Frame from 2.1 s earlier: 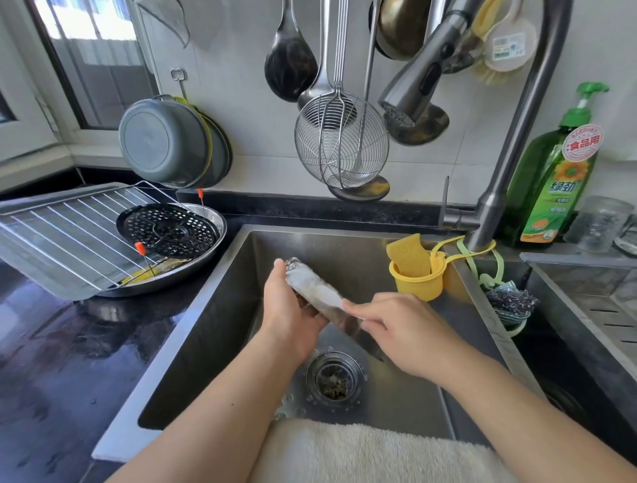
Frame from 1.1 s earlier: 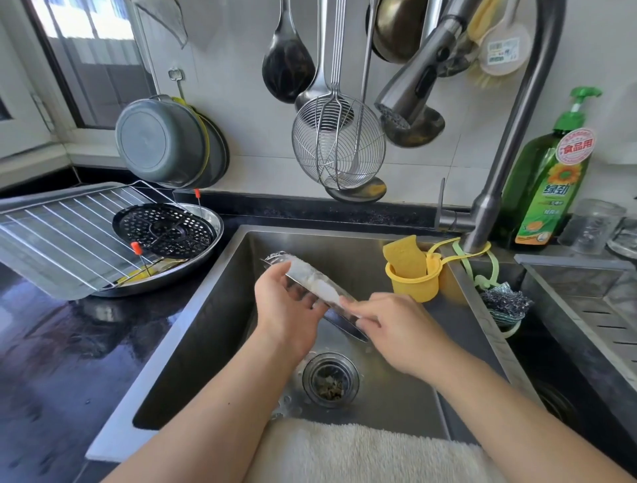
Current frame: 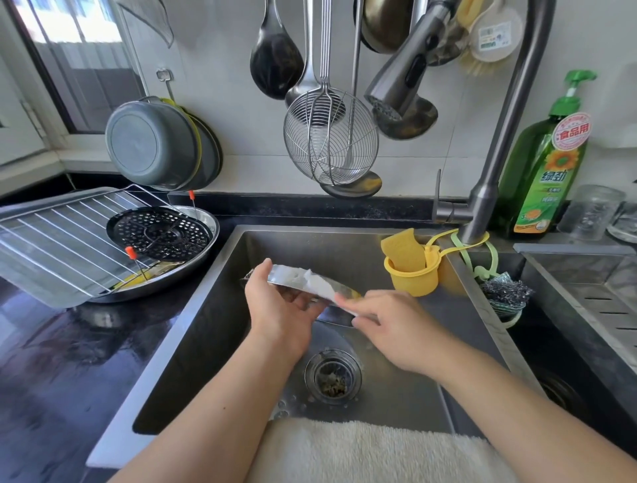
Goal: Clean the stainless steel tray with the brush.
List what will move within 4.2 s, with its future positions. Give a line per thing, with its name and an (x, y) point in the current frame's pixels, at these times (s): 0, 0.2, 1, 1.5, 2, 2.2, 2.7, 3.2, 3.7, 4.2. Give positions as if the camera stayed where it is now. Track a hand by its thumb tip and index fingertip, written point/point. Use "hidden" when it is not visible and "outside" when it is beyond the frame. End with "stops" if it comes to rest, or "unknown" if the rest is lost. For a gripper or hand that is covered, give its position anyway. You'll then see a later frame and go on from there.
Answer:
round stainless steel tray: (305, 287) (313, 290) (311, 290) (312, 291) (314, 290) (319, 298) (316, 291) (318, 291) (343, 316) (339, 308)
small white brush: (328, 293) (335, 291) (330, 295) (338, 294) (338, 287) (332, 288) (341, 291) (335, 298) (341, 290) (342, 297)
left hand: (275, 261)/(300, 267) (285, 262)/(312, 269) (288, 259)/(305, 264) (289, 264)/(309, 269) (293, 263)/(310, 268) (301, 262)/(322, 271) (274, 260)/(294, 261) (286, 258)/(315, 273) (289, 254)/(326, 278) (279, 257)/(310, 271)
right hand: (354, 311)/(330, 287) (360, 305)/(337, 283) (356, 309)/(331, 284) (364, 307)/(340, 285) (364, 301)/(342, 278) (361, 302)/(337, 279) (369, 305)/(342, 287) (360, 312)/(333, 291) (370, 301)/(342, 284) (370, 307)/(340, 288)

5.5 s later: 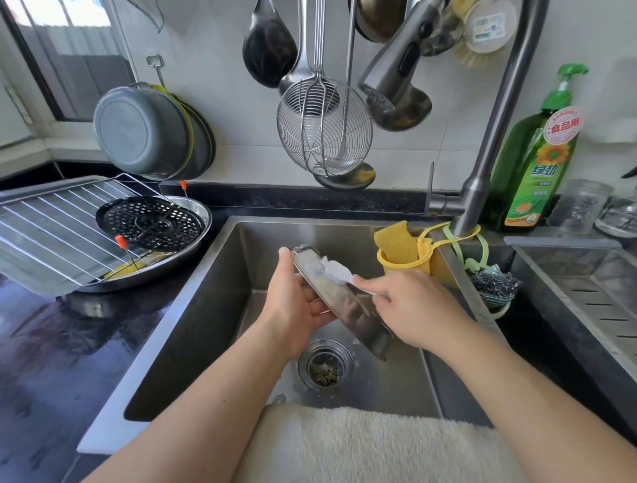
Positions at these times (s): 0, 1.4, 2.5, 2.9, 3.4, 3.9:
round stainless steel tray: (340, 301) (325, 290) (332, 292) (307, 285) (322, 285) (307, 274)
small white brush: (347, 278) (336, 286) (344, 281) (327, 291) (354, 276) (332, 284)
left hand: (284, 248)/(332, 274) (291, 256)/(320, 269) (297, 256)/(321, 270) (304, 261)/(325, 273) (296, 253)/(318, 258) (313, 259)/(332, 265)
right hand: (379, 286)/(345, 271) (363, 297)/(333, 282) (369, 291)/(341, 274) (356, 303)/(324, 286) (379, 289)/(355, 268) (354, 303)/(325, 279)

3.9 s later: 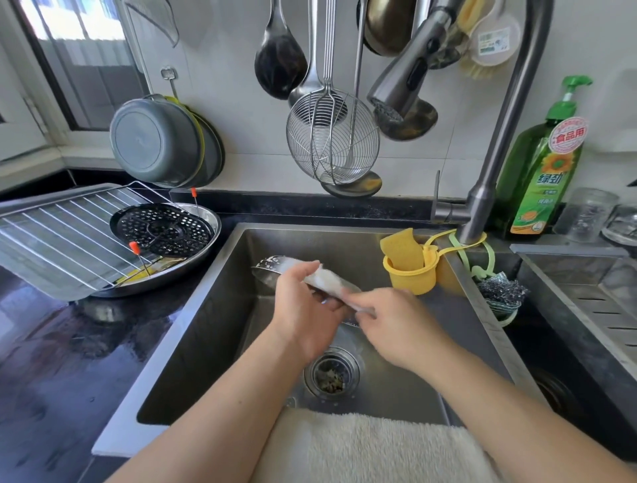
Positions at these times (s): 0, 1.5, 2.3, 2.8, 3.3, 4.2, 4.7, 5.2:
round stainless steel tray: (315, 280) (308, 281) (306, 287) (306, 289) (312, 293) (346, 308) (335, 304) (324, 294)
small white brush: (339, 290) (343, 288) (366, 290) (354, 289) (334, 294) (337, 285) (343, 302) (359, 288)
left hand: (321, 266)/(339, 271) (295, 281)/(308, 275) (286, 292)/(289, 279) (284, 298)/(288, 284) (294, 297)/(307, 288) (290, 265)/(334, 286) (293, 267)/(317, 280) (304, 275)/(323, 279)
right hand: (361, 309)/(333, 286) (363, 303)/(341, 279) (383, 307)/(360, 287) (369, 309)/(349, 286) (359, 310)/(334, 288) (364, 289)/(334, 275) (373, 309)/(342, 290) (388, 299)/(360, 277)

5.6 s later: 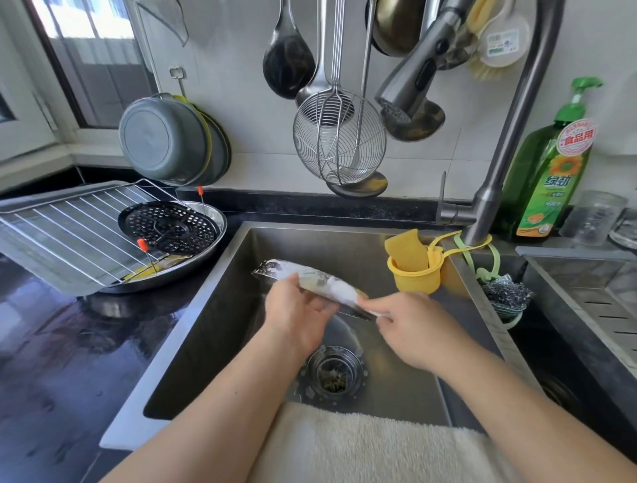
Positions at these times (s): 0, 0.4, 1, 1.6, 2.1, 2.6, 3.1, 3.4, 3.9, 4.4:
small white brush: (354, 299) (352, 295) (337, 295) (364, 286) (330, 298) (353, 293) (361, 299) (339, 297) (363, 293) (351, 301)
left hand: (304, 278)/(321, 275) (302, 281)/(315, 279) (297, 292)/(305, 282) (291, 291)/(296, 281) (300, 289)/(317, 285) (284, 296)/(292, 285) (277, 300)/(283, 290) (283, 298)/(292, 287) (281, 288)/(282, 281) (297, 276)/(308, 279)
right hand: (384, 309)/(350, 289) (380, 306)/(349, 287) (367, 309)/(339, 288) (386, 308)/(360, 282) (356, 317)/(328, 294) (380, 307)/(352, 287) (390, 311)/(359, 294) (370, 314)/(342, 291) (387, 313)/(362, 289) (376, 315)/(350, 293)

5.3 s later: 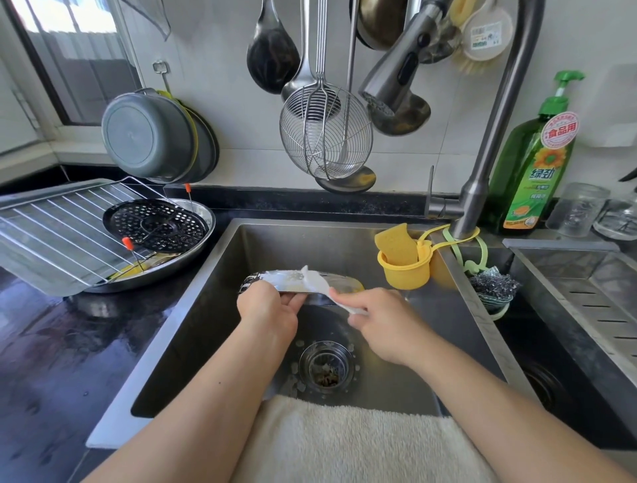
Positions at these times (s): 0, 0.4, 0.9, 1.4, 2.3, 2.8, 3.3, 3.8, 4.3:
round stainless steel tray: (301, 284) (304, 286) (320, 298) (314, 293) (309, 282) (306, 290) (311, 295) (300, 280) (302, 287)
small white brush: (325, 288) (328, 293) (295, 271) (334, 294) (369, 289) (349, 294) (358, 292) (345, 285) (364, 293)
left hand: (273, 292)/(275, 279) (281, 282)/(289, 275) (259, 264)/(309, 271) (257, 261)/(279, 267) (265, 294)/(267, 283) (271, 298)/(278, 288) (280, 300)/(289, 284) (278, 279)/(283, 274) (276, 293)/(283, 278)
right hand: (352, 310)/(327, 284) (358, 305)/(328, 289) (327, 281)/(305, 272) (361, 299)/(329, 287) (392, 307)/(364, 287) (370, 310)/(347, 289) (376, 308)/(357, 282) (365, 303)/(345, 277) (380, 308)/(362, 284)

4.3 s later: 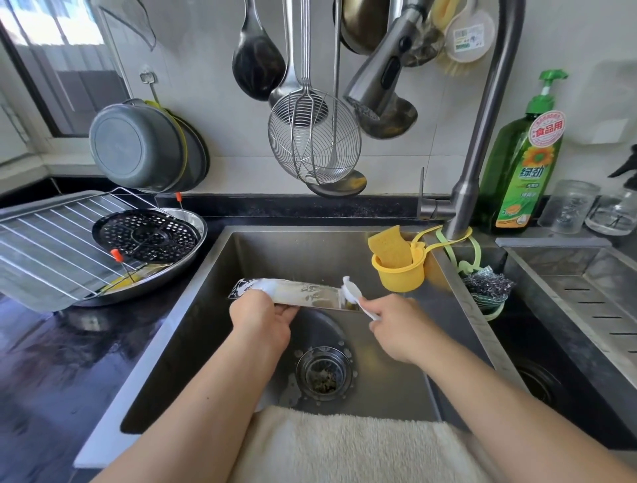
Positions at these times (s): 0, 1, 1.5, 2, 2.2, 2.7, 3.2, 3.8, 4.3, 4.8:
round stainless steel tray: (296, 294) (296, 289) (289, 286) (302, 287) (296, 289) (290, 289) (303, 297) (306, 306) (302, 302) (301, 298)
small white brush: (357, 298) (319, 298) (347, 286) (315, 293) (280, 276) (318, 300) (320, 303) (340, 306) (378, 317) (365, 299)
left hand: (269, 301)/(276, 286) (278, 303)/(281, 288) (271, 280)/(277, 274) (256, 261)/(302, 277) (245, 265)/(300, 272) (285, 296)/(289, 285) (283, 307)/(292, 288) (285, 290)/(289, 281) (262, 304)/(260, 287) (247, 311)/(255, 302)
right hand: (374, 313)/(356, 289) (340, 319)/(321, 291) (365, 307)/(345, 280) (345, 310)/(314, 288) (310, 285)/(284, 271) (342, 321)/(314, 296) (349, 319)/(319, 295) (365, 322)/(339, 297) (403, 330)/(374, 310) (382, 319)/(362, 297)

